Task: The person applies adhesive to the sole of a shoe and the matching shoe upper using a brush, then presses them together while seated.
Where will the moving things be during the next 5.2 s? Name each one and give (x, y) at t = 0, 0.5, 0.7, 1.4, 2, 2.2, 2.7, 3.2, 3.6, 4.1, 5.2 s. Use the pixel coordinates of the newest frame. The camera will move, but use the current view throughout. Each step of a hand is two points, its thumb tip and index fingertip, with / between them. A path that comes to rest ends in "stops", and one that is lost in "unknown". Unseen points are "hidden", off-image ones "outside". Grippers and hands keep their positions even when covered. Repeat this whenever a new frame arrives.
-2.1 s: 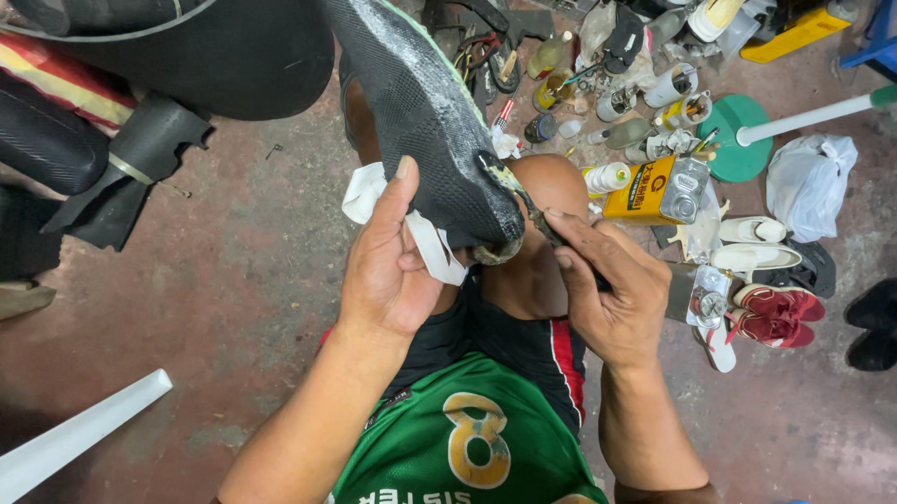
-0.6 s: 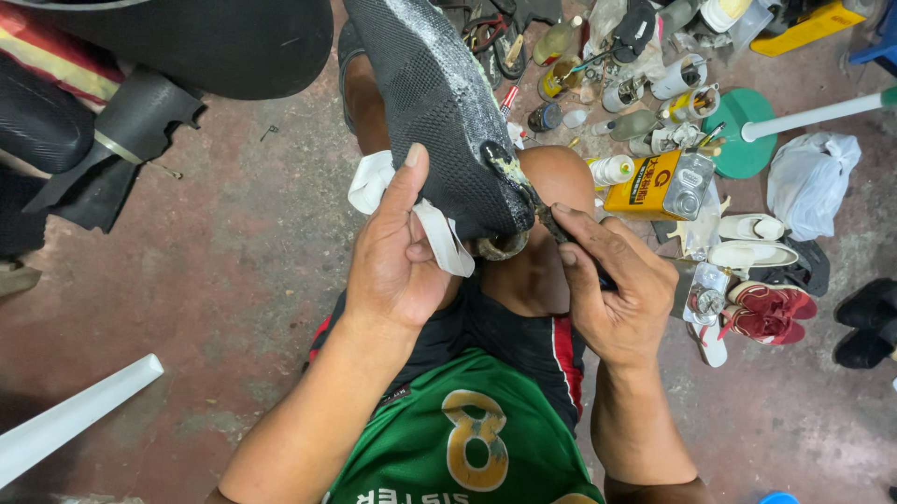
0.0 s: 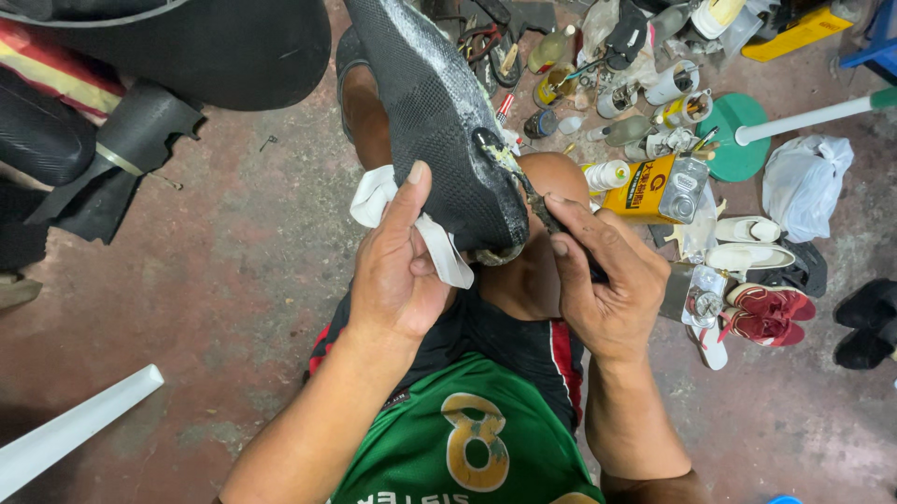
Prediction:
black knit shoe with green underside: (439, 119) (446, 118) (446, 120) (423, 108) (426, 107) (432, 110) (449, 132) (204, 94) (308, 121) (460, 209) (461, 201)
glue brush: (540, 207) (540, 175) (551, 167) (531, 225) (531, 213) (533, 199) (560, 122) (535, 261) (563, 261) (639, 189) (594, 210)
left hand: (414, 178)/(416, 184) (420, 184)/(425, 182) (419, 183)/(418, 188) (394, 168)/(392, 183) (400, 168)/(400, 178) (404, 171)/(403, 182) (404, 208)/(403, 192) (241, 210)/(254, 185) (298, 216)/(300, 178) (414, 265)/(399, 194) (420, 255)/(402, 186)
right hand: (556, 231)/(561, 202) (553, 200)/(562, 166) (563, 199)/(570, 167) (550, 250)/(553, 219) (547, 236)/(553, 208) (550, 224)/(556, 192) (599, 159)/(605, 116) (535, 274)/(554, 272) (590, 272)/(576, 257) (677, 218)/(673, 190) (631, 220)/(623, 194)

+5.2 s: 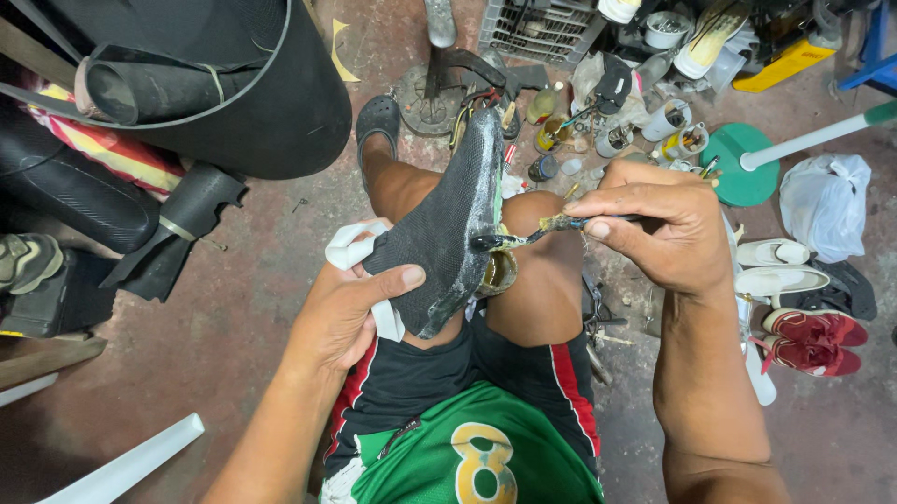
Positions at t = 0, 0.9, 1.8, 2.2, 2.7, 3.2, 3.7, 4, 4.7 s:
black knit shoe with green underside: (446, 231) (435, 216) (429, 221) (429, 226) (422, 234) (397, 239) (371, 189) (355, 180) (345, 188)
glue brush: (555, 224) (563, 213) (538, 239) (516, 227) (528, 201) (569, 189) (497, 229) (465, 245) (531, 212)
left hand: (415, 278)/(398, 225) (409, 270)/(375, 215) (399, 268)/(381, 218) (404, 279)/(390, 226) (401, 292)/(370, 230) (386, 296)/(312, 238) (361, 279)/(366, 211) (338, 257)/(360, 227) (358, 247)/(375, 230)
right hand: (587, 228)/(576, 207) (606, 221)/(600, 193) (571, 247)/(552, 229) (542, 239)/(529, 220) (555, 215)/(539, 195) (605, 212)/(576, 193) (533, 240)/(523, 218) (507, 244)/(492, 227) (461, 281)/(496, 253)

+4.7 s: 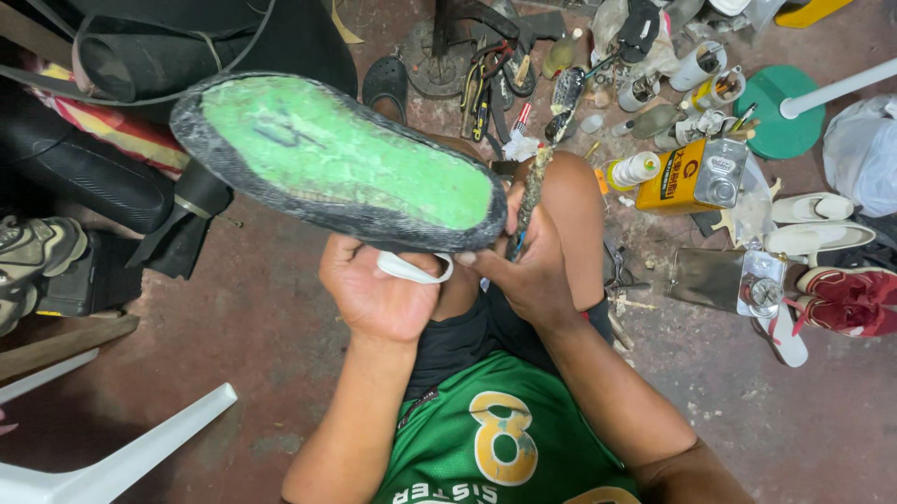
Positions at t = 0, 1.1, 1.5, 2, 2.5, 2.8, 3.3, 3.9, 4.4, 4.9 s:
black knit shoe with green underside: (336, 161) (314, 64) (248, 130) (346, 114) (376, 105) (413, 98) (458, 97) stops
glue brush: (537, 175) (588, 182) (546, 241) (539, 236) (572, 265) (617, 249) (566, 228) (561, 210) (556, 219) (555, 210)
left hand: (356, 223)/(372, 204) (314, 147)/(328, 131) (257, 205)/(249, 172) (351, 180)/(328, 128) (384, 181)/(351, 121) (390, 147)/(395, 109) (429, 145)/(436, 124) (442, 146)/(432, 109) (428, 139)/(427, 106) (433, 137)/(428, 107)
right hand: (465, 253)/(501, 221) (582, 211)/(585, 207) (568, 266)/(577, 254) (550, 247)/(554, 235) (603, 278)/(597, 264) (658, 286)/(639, 255) (585, 262)/(589, 230) (569, 242)/(577, 215) (568, 245)/(576, 222) (563, 239)/(571, 213)

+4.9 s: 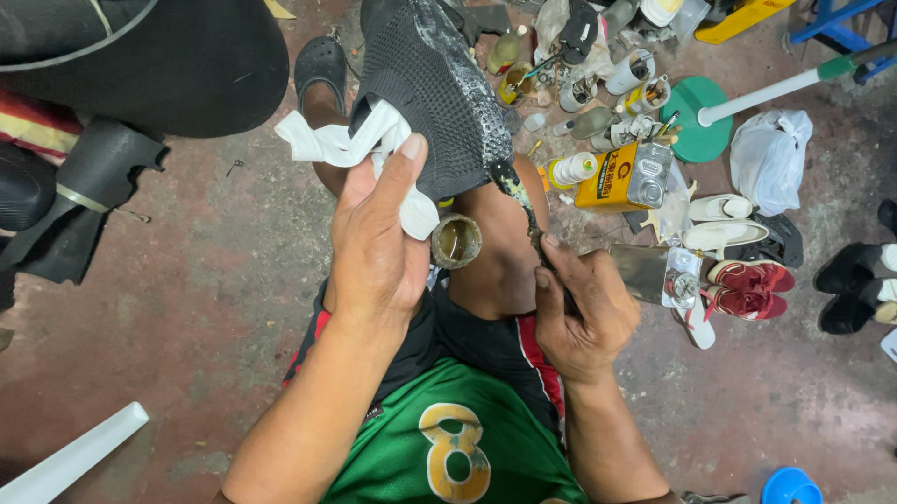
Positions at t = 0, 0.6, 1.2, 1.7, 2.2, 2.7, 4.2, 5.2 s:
black knit shoe with green underside: (432, 98) (427, 99) (422, 94) (423, 103) (429, 120) (413, 120) (387, 107) (399, 133)
glue brush: (535, 234) (539, 219) (541, 218) (547, 228) (544, 221) (524, 196) (509, 212) (494, 260)
left hand: (408, 147)/(400, 106) (416, 151)/(406, 107) (421, 165)/(399, 112) (426, 198)/(414, 149) (422, 228)/(410, 190) (417, 227)/(395, 189) (396, 199)/(371, 152) (348, 210)/(368, 159)
right hand: (540, 264)/(553, 241) (542, 253)/(555, 229) (545, 255)/(559, 228) (554, 264)/(568, 238) (554, 258)/(566, 225) (538, 240)/(547, 202) (526, 259)/(533, 216) (514, 279)/(509, 246)

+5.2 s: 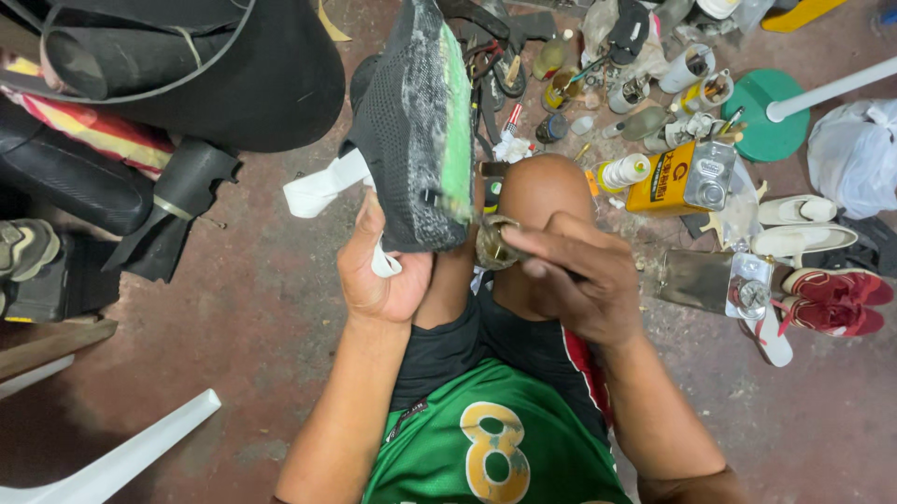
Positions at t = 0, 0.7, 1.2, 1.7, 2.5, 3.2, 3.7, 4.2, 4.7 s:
black knit shoe with green underside: (413, 129) (272, 113) (292, 150) (349, 135) (369, 154) (360, 214) (280, 151) (284, 158) (272, 170)
glue brush: (507, 241) (511, 244) (557, 256) (586, 257) (610, 243) (487, 206) (532, 187) (528, 253) (545, 252)
left hand: (370, 202)/(389, 156) (252, 113)/(204, 79) (231, 103)/(242, 79) (290, 121)/(282, 42) (321, 102)/(316, 42) (235, 126)/(216, 78) (197, 117)/(163, 87) (306, 197)/(121, 74) (277, 176)/(160, 88)
right hand: (528, 258)/(521, 227) (514, 251)/(530, 252) (593, 258)/(577, 249) (635, 263)/(598, 257) (645, 275)/(597, 258) (510, 239)/(508, 203) (571, 233)/(558, 189) (545, 276)/(552, 267) (572, 265)/(561, 251)

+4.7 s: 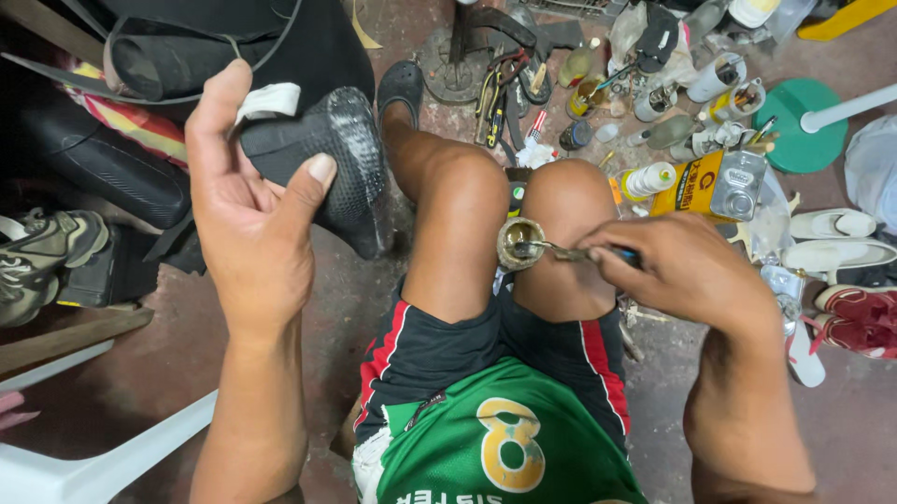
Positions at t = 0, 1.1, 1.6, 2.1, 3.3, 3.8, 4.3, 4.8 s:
black knit shoe with green underside: (325, 161) (455, 169) (451, 158) (426, 141) (421, 150) (425, 153) (387, 151) (355, 174)
glue brush: (570, 253) (548, 243) (555, 229) (557, 220) (548, 219) (574, 207) (535, 173) (528, 183)
left hand: (329, 167)/(239, 86) (401, 137)/(350, 54) (441, 154)/(368, 76) (447, 182)/(350, 91) (452, 195)/(366, 111) (448, 202)/(373, 142) (424, 211)/(387, 190) (358, 201)/(295, 131)
right hand: (597, 265)/(586, 252) (560, 278)/(572, 243) (563, 263)/(579, 230) (569, 260)/(587, 225) (562, 253)/(575, 219) (581, 246)/(592, 208) (559, 225)/(571, 187) (556, 216)/(555, 176)

